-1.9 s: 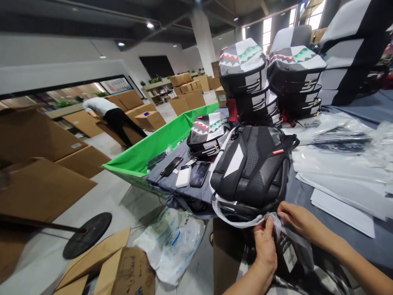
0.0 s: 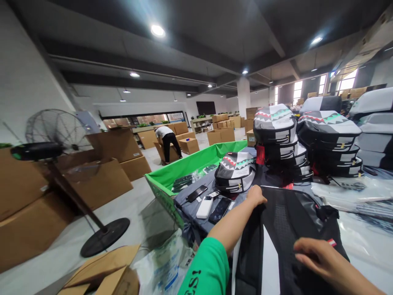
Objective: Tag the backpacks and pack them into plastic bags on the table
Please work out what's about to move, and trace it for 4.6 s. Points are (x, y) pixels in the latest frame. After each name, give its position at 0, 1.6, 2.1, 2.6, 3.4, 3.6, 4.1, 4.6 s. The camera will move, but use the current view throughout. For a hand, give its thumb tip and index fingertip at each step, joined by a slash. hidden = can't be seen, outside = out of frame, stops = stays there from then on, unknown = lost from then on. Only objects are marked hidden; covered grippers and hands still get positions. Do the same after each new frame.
black and white backpack: (286, 242) (279, 224) (287, 233) (294, 239) (294, 234) (293, 235) (295, 239) (288, 234)
left hand: (268, 205)/(262, 194) (231, 194)/(231, 196) (250, 179)/(243, 182) (276, 193)/(271, 191) (323, 225)/(322, 209) (336, 228)/(330, 199) (331, 240)/(333, 239) (292, 259)/(279, 264)
right hand: (295, 256)/(296, 259) (246, 205)/(253, 212) (252, 193)/(250, 194) unknown

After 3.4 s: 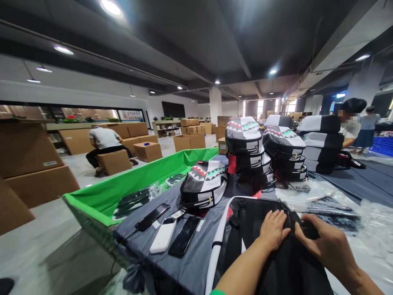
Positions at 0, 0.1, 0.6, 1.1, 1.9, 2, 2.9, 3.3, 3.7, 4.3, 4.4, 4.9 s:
black and white backpack: (267, 250) (267, 252) (268, 255) (261, 249) (261, 265) (258, 263) (259, 245) (261, 248) (260, 256) (261, 256) (261, 254) (256, 249)
left hand: (289, 231)/(287, 215) (300, 233)/(293, 206) (298, 248)/(299, 246) (268, 283)/(255, 293) (246, 237)/(243, 226) (247, 229)/(243, 220) (263, 224)/(252, 209) (262, 218)/(252, 207) (264, 234)/(264, 235) (263, 266)/(267, 256) (260, 255)/(263, 243) (261, 257)/(255, 231)
right hand: (297, 224)/(299, 222) (303, 216)/(309, 219) unknown

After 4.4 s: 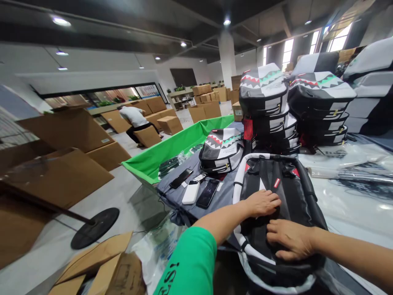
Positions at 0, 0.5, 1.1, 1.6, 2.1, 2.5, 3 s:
black and white backpack: (278, 213) (273, 208) (281, 228) (284, 221) (283, 218) (278, 232) (278, 232)
clear plastic bag: (353, 197) (353, 197) (353, 197) (368, 210) (379, 189) (358, 213) (333, 225)
left hand: (276, 213)/(280, 203) (277, 215)/(272, 193) (288, 222)/(283, 195) (283, 220)/(280, 196) (286, 219)/(282, 196) (292, 212)/(283, 199) (268, 200)/(268, 184)
right hand: (278, 258)/(275, 250) (278, 247)/(273, 247) (285, 193)/(284, 187) (326, 196)/(333, 205) outside (283, 181)/(290, 190) (271, 206)/(271, 200)

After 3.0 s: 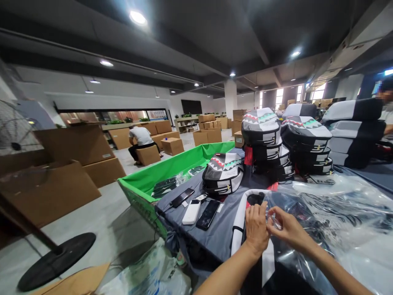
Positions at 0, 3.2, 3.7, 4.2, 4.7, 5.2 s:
black and white backpack: (276, 254) hidden (288, 253) (280, 215) stops
clear plastic bag: (319, 238) hidden (289, 259) (277, 237) (283, 243) (285, 247)

